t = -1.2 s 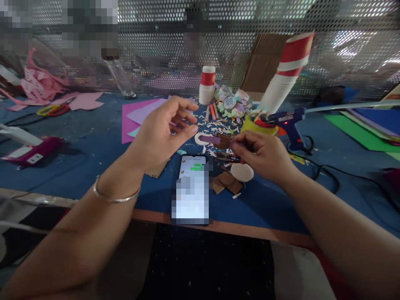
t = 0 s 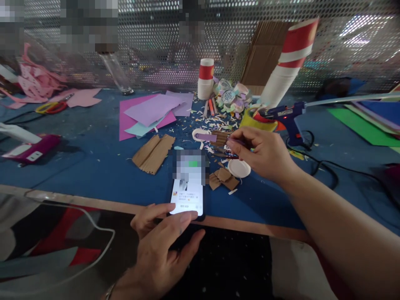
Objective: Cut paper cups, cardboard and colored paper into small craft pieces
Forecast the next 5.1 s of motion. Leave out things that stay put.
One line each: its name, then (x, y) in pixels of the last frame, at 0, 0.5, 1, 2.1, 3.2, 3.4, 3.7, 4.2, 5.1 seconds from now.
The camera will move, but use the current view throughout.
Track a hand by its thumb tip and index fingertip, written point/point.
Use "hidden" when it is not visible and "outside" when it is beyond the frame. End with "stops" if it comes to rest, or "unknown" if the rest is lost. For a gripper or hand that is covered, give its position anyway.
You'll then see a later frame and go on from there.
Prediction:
black smartphone: (189, 185) (189, 185) (189, 185) (189, 185) (189, 185) (189, 185) (189, 185) (188, 185) (170, 173)
left hand: (190, 223)/(195, 216) (184, 228)/(190, 219) (176, 227)/(180, 217) (174, 218)/(175, 209) (174, 193)/(178, 174) (175, 193)/(178, 174) (177, 195)/(176, 172) (203, 219)/(167, 174) (165, 200)/(160, 151)

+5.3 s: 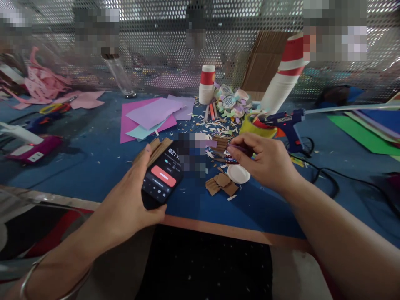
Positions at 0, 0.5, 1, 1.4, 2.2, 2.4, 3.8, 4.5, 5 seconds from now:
black smartphone: (166, 172) (133, 113) (156, 141) (153, 135) (116, 105) (123, 100) (125, 85) (127, 92) (127, 92)
purple paper strip with cardboard piece: (219, 145) (220, 145) (220, 144) (219, 146) (215, 150) (214, 152) (215, 149) (221, 138) (212, 134)
left hand: (163, 195)/(149, 144) (140, 126)/(102, 90) (156, 168)/(132, 118) (156, 162)/(131, 115) (124, 128)/(94, 86) (127, 120)/(107, 87) (135, 101)/(103, 63) (220, 153)/(229, 139) (214, 123)/(212, 128)
right hand: (231, 149)/(232, 153) (232, 149)/(231, 153) (231, 147)/(230, 152) (230, 148)/(230, 153) (226, 151)/(225, 156) (226, 151)/(226, 158) (224, 148)/(224, 156) (231, 140)/(233, 145) (230, 140)/(232, 147)

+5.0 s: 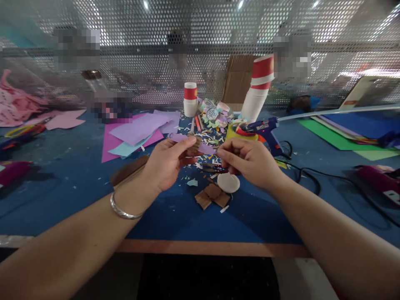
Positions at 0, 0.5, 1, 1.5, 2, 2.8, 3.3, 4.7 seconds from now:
purple paper strip with cardboard piece: (198, 147) (199, 162) (200, 161) (190, 151) (207, 169) (197, 151) (199, 149) (168, 129)
white paper cup bottom: (228, 182) (228, 182) (228, 182) (228, 182) (216, 171) (202, 152) (201, 151) (166, 139)
left hand: (198, 136)/(198, 140) (206, 153)/(207, 159) (205, 159)/(208, 160) (195, 146)/(196, 148) (218, 162)/(215, 162) (204, 151)/(196, 137) (204, 151)/(199, 144) (171, 129)/(165, 133)
right hand: (215, 151)/(219, 158) (219, 173)/(230, 180) (222, 176)/(229, 182) (230, 171)/(236, 176) (217, 159)/(219, 164) (205, 162)/(211, 145) (206, 160)/(212, 147) (204, 156)/(201, 158)

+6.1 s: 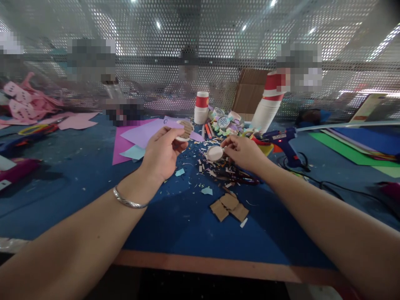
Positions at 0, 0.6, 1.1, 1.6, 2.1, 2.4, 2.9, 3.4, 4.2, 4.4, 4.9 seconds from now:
purple paper strip with cardboard piece: (184, 130) (192, 135) (201, 144) (203, 145) (207, 146) (207, 146) (208, 147) (209, 147) (208, 142) (205, 142) (201, 145)
white paper cup bottom: (182, 137) (191, 143) (208, 146) (209, 146) (206, 147) (206, 147) (207, 147) (207, 148) (206, 146) (206, 147) (204, 144)
white paper cup bottom: (215, 153) (217, 149) (214, 145) (215, 146) (216, 146) (217, 146) (217, 148) (218, 149) (217, 149) (216, 148) (212, 144)
left hand: (187, 129)/(179, 132) (195, 133)/(188, 137) (208, 152)/(202, 149) (215, 155)/(203, 148) (219, 159)/(203, 153) (218, 159)/(205, 150) (220, 161)/(209, 149) (218, 160)/(207, 147) (215, 153)/(207, 147) (215, 154)/(206, 144) (217, 155)/(204, 148)
right hand: (225, 150)/(221, 149) (213, 152)/(218, 145) (212, 152)/(214, 137) (217, 158)/(212, 139) (220, 159)/(213, 137) (220, 159)/(213, 138) (220, 160)/(212, 140) (221, 160)/(214, 140) (219, 162)/(214, 140) (218, 160)/(212, 140) (216, 158)/(208, 138)

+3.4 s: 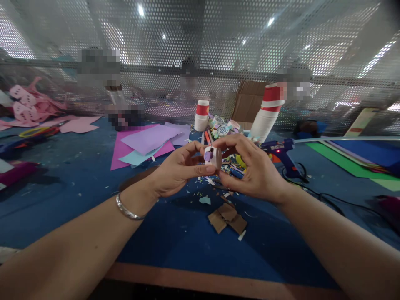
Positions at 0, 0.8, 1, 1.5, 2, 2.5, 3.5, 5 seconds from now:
purple paper strip with cardboard piece: (209, 156) (208, 151) (205, 151) (201, 154) (206, 160) (208, 157) (211, 150) (213, 144)
right hand: (220, 170)/(214, 150) (218, 171)/(214, 150) (217, 169)/(211, 149) (215, 167)/(208, 147) (226, 153)/(217, 150) (224, 154)/(219, 149) (213, 163)/(215, 152) (217, 159)/(219, 148)

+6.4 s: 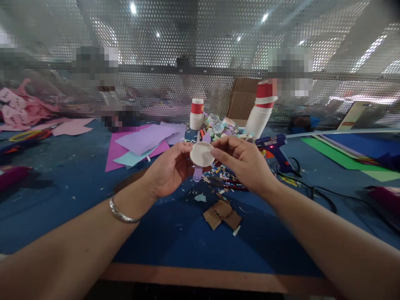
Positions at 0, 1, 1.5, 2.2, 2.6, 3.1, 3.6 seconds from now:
purple paper strip with cardboard piece: (199, 168) (202, 151) (197, 150) hidden hidden hidden hidden
white paper cup bottom: hidden (202, 158) (202, 165) (198, 150) stops
left hand: (195, 148)/(199, 148) (208, 163)/(207, 154) (203, 151)/(195, 155) (202, 150)/(192, 147) (201, 149)/(192, 146) (196, 148)/(190, 146) (204, 155)/(199, 137)
right hand: (208, 151)/(210, 150) (208, 161)/(211, 153) (205, 161)/(208, 156) (206, 160)/(209, 148) (204, 161)/(208, 148) (205, 157)/(210, 148) (207, 157)/(211, 149)

